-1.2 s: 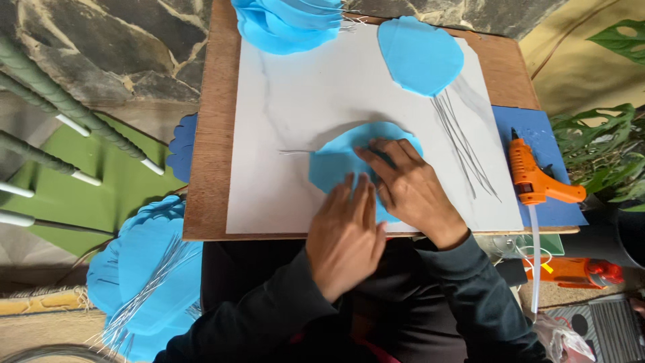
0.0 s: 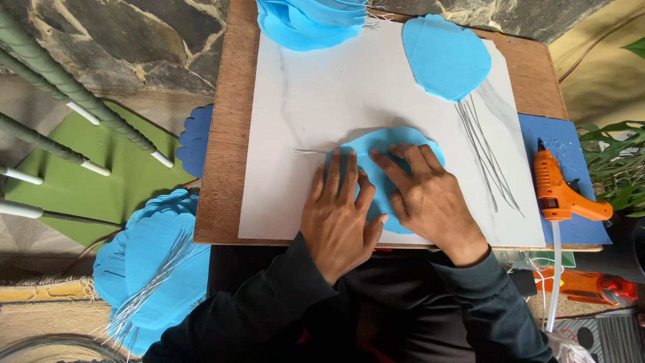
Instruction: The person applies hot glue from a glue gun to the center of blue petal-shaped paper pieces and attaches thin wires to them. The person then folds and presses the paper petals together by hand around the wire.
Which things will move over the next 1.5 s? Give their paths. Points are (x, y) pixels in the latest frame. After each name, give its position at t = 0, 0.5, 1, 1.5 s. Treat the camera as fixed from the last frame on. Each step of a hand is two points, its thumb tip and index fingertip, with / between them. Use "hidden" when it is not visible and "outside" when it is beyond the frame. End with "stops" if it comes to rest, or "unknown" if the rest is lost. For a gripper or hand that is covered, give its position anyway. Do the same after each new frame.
blue paper petal with wire: (381, 177) (384, 177) (395, 176) (394, 183)
left hand: (385, 215)/(364, 173) (377, 202)/(361, 159) (377, 195)/(364, 153) (378, 199)/(363, 159)
right hand: (402, 187)/(374, 160) (399, 185)/(373, 157) (408, 182)/(402, 151) (411, 191)/(419, 151)

